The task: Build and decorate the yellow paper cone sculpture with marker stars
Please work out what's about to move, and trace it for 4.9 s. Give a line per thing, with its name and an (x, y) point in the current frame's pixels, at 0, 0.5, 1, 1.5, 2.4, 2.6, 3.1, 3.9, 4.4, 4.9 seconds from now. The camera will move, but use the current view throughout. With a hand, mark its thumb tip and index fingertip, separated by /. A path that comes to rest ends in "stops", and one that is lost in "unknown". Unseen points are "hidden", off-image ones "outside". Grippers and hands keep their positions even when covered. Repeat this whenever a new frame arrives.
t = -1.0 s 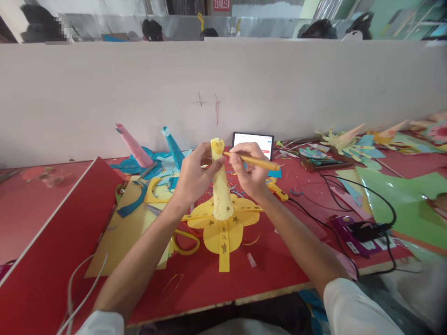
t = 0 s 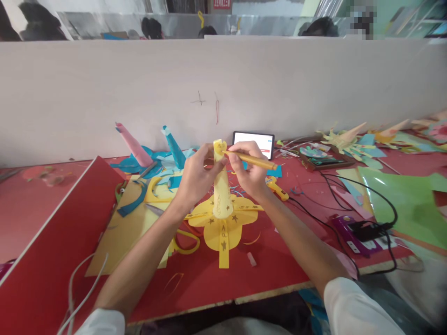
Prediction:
right hand: (231, 155)/(230, 153) (231, 153)/(231, 155) (232, 155)/(232, 156) (229, 159)/(230, 160) (233, 156)/(234, 157) (231, 158)/(233, 159) (231, 158)/(233, 159) (235, 155)/(236, 157) (235, 156)/(237, 159) (240, 155)/(241, 158)

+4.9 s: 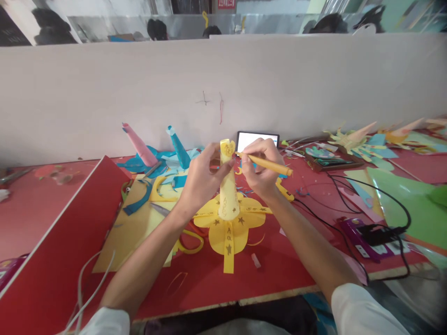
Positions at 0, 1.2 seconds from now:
yellow marker pen: (265, 163) (272, 187)
left hand: (234, 160)/(231, 152) (241, 174)/(234, 168)
right hand: (245, 155)/(246, 158) (257, 180)/(250, 182)

